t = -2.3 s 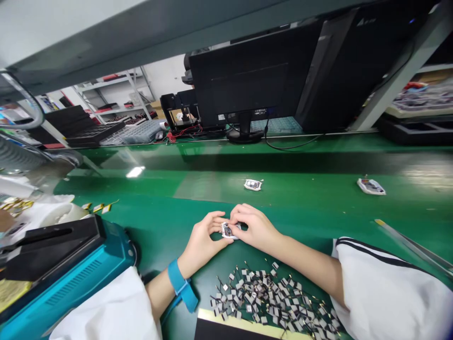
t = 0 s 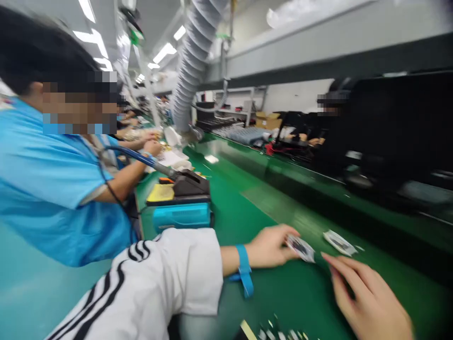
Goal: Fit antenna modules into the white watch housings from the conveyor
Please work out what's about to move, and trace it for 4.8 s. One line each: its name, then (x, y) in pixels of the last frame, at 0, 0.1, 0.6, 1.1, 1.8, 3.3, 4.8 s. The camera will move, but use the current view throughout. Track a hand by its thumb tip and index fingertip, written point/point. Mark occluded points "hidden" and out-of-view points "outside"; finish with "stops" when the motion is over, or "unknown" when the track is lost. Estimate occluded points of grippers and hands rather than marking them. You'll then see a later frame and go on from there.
white watch housing: (300, 248) (286, 220) (297, 216) stops
white watch housing: (340, 243) (340, 243) (321, 236) (291, 242) (285, 258) stops
small wired antenna module: hidden hidden hidden (303, 334) (305, 261) (316, 267) (314, 267)
left hand: (302, 260)/(299, 238) (289, 230)/(290, 216) (323, 331)/outside outside (303, 263)/(306, 265) (312, 272)/(314, 273) (311, 271)/(312, 273)
right hand: (325, 277)/(317, 263) (342, 269)/(341, 253) (335, 249)/(343, 234) (324, 265)/(324, 236) (319, 265)/(312, 263) (312, 277)/(308, 262) (314, 278)/(309, 263)

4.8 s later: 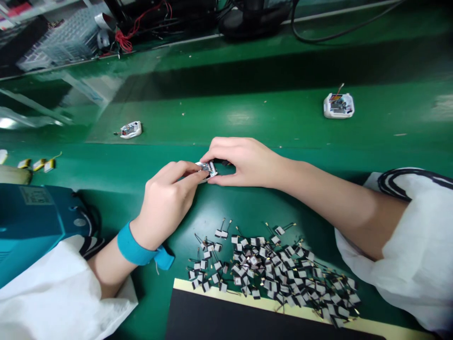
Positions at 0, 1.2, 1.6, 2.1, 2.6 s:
right hand: (211, 179)/(205, 167) (218, 159)/(216, 160) (210, 164)/(210, 166) (206, 172)/(209, 171) (205, 173)/(209, 171)

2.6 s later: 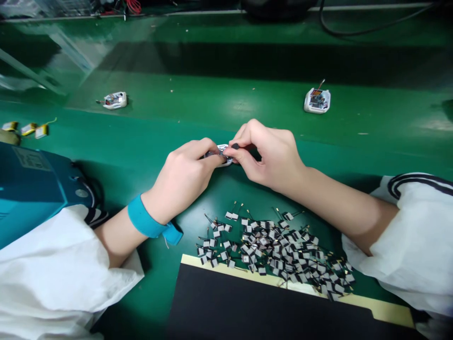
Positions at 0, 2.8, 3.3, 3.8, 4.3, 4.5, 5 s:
white watch housing: (222, 155) (223, 157) (228, 162) (229, 162) (227, 160) stops
left hand: (224, 160)/(222, 163) (228, 180)/(224, 141) (230, 179)/(223, 134) (231, 176)/(227, 133) (231, 174)/(224, 132) (229, 174)/(224, 136) (230, 175)/(225, 137)

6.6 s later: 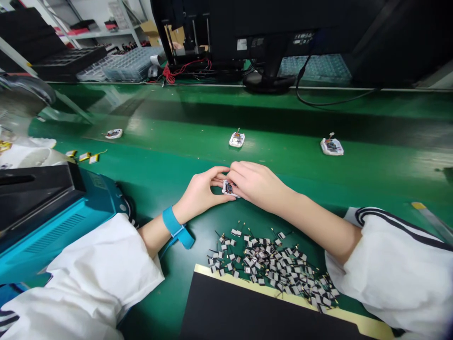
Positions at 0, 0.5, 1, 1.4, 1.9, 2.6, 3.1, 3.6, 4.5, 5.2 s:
white watch housing: (231, 189) (226, 173) (189, 137) stops
white watch housing: (236, 140) (236, 140) (230, 136) (239, 142) (237, 149) (237, 189) (243, 188) stops
small wired antenna module: (236, 232) (236, 232) (236, 232) (237, 232) (230, 219) (229, 188) (234, 189) stops
left hand: (236, 200)/(233, 172) (227, 180)/(219, 161) (224, 210)/(238, 210) (238, 238)/(237, 229) (231, 222)/(238, 223) (227, 193)/(232, 190) (232, 195)/(238, 193) stops
right hand: (228, 182)/(232, 181) (246, 163)/(235, 164) (236, 148)/(223, 140) (232, 153)/(232, 142) (236, 161)/(233, 138) (232, 203)/(225, 184) (232, 201)/(226, 185) (231, 201)/(226, 186) stops

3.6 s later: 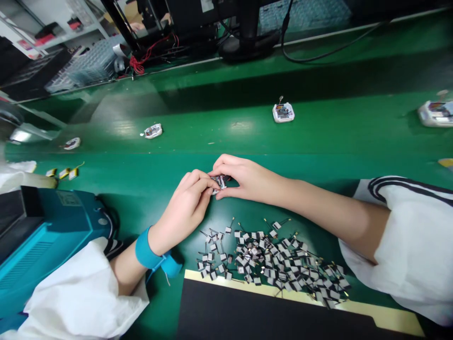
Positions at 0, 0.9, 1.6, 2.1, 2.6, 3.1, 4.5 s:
right hand: (215, 196)/(208, 181) (217, 196)/(210, 181) (217, 197)/(212, 182) (217, 196)/(213, 183) (216, 197)/(213, 182) (216, 195)/(214, 180) (226, 177)/(221, 175)

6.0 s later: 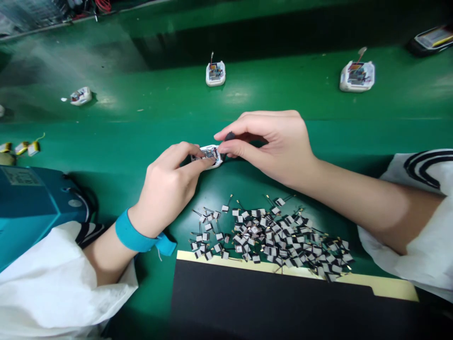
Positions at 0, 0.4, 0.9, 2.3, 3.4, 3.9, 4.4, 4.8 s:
white watch housing: (208, 156) (210, 157) (207, 158) (212, 161) (222, 167) (222, 167) (225, 171) (211, 166)
white watch housing: (215, 74) (215, 74) (215, 74) (215, 74) (173, 71) (233, 146) stops
white watch housing: (357, 76) (357, 76) (357, 76) (357, 76) (294, 70) (315, 156) (320, 162) (320, 162)
white watch housing: hidden hidden hidden outside outside outside (450, 60) (424, 152)
left hand: (206, 165)/(215, 161) (206, 165)/(218, 165) (205, 165)/(208, 168) (204, 166)/(215, 155) (186, 80)/(173, 45) (235, 159)/(254, 103) (215, 203)/(230, 182) (211, 191)/(209, 159)
right hand: (218, 144)/(217, 145) (211, 150)/(210, 151) (203, 156)/(210, 158) (220, 129)/(229, 141) (286, 76)/(300, 61) (320, 157)/(293, 124) (408, 84)/(418, 77) (337, 162)/(325, 143)

